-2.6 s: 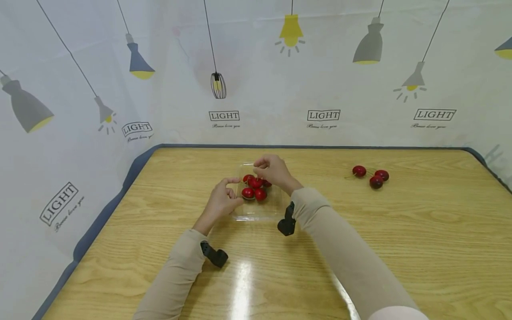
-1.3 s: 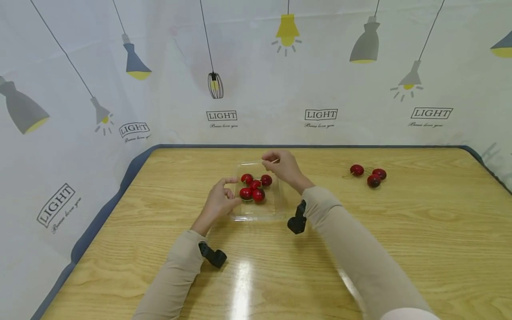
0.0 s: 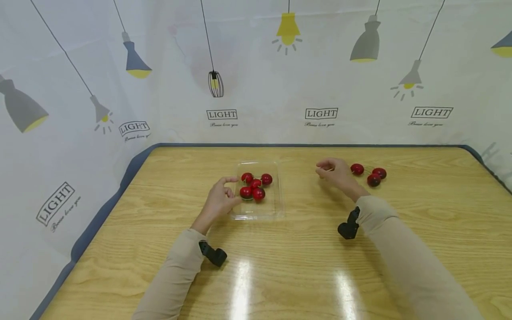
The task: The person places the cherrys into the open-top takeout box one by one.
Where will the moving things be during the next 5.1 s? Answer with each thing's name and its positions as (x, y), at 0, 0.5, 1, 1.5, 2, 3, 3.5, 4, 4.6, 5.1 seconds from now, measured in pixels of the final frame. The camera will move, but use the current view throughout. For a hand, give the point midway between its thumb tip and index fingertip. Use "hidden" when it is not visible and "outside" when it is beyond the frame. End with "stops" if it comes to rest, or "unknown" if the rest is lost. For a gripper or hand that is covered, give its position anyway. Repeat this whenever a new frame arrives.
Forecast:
single red cherry: (357, 169) (357, 169) (357, 169) (357, 169) (355, 168) (353, 170) (352, 171) (350, 172) (349, 173) (347, 174)
right hand: (314, 168) (332, 172) (343, 174) (344, 175) (342, 175) (341, 180) (340, 182) (340, 183) stops

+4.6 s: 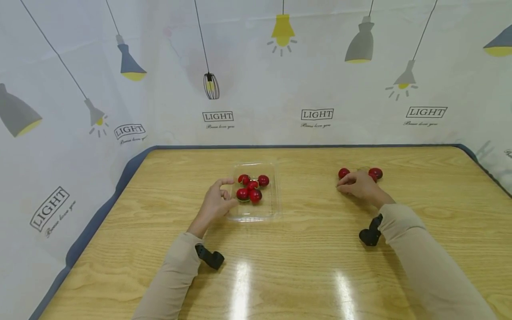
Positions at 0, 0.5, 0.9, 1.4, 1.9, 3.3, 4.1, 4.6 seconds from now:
right hand: (335, 186) (334, 187) (334, 187) (335, 186) (335, 184) (341, 168) (339, 168) (337, 169)

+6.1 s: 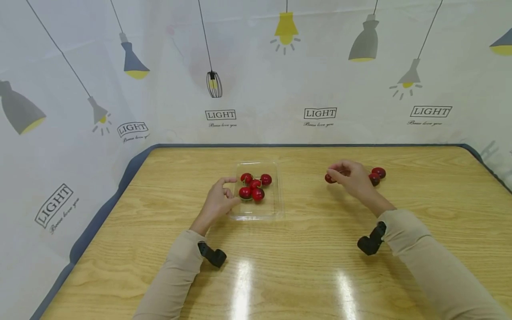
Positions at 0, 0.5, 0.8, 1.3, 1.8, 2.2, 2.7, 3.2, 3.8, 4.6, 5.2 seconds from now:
single red cherry: (331, 178) (325, 179) (322, 180) (316, 181) (309, 181) (302, 182) (291, 180) (279, 177) (268, 182) (260, 186) (252, 184)
right hand: (325, 170) (320, 169) (317, 169) (311, 169) (305, 169) (298, 170) (288, 170) (277, 167) (270, 170) (258, 175) (252, 175)

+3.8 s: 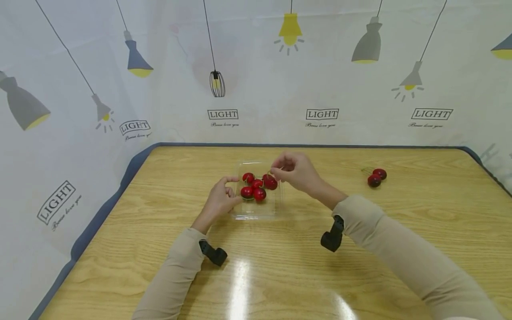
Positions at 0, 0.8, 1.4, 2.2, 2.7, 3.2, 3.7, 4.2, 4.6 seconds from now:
single red cherry: (270, 182) (263, 185) (254, 183) (250, 181) stops
right hand: (272, 170) (261, 175) (254, 174) (251, 168) (251, 169) (253, 168) (254, 166) (261, 161) (276, 154)

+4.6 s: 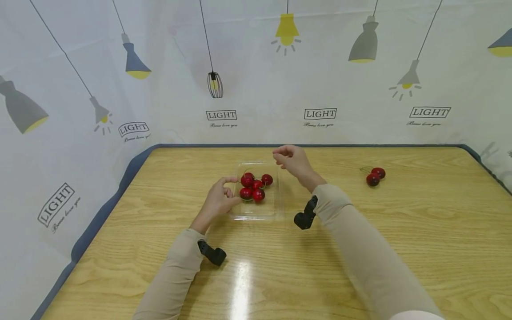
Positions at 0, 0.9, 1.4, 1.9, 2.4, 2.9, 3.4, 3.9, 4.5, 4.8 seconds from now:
right hand: (274, 154) (310, 157) (329, 160) (338, 159) (351, 158) (359, 160) (362, 165) (364, 167) stops

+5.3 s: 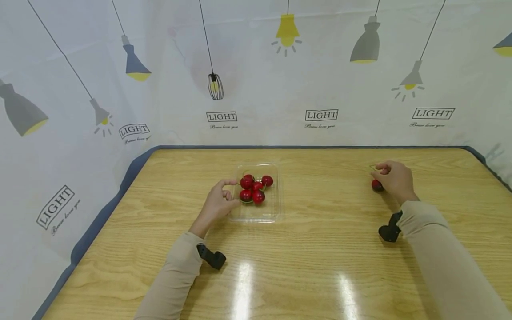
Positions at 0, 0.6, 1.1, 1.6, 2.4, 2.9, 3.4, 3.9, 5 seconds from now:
pair of red cherries: (378, 183) (381, 184) (382, 182) (377, 179) (376, 179) (375, 180) (376, 181) (375, 181) (362, 180)

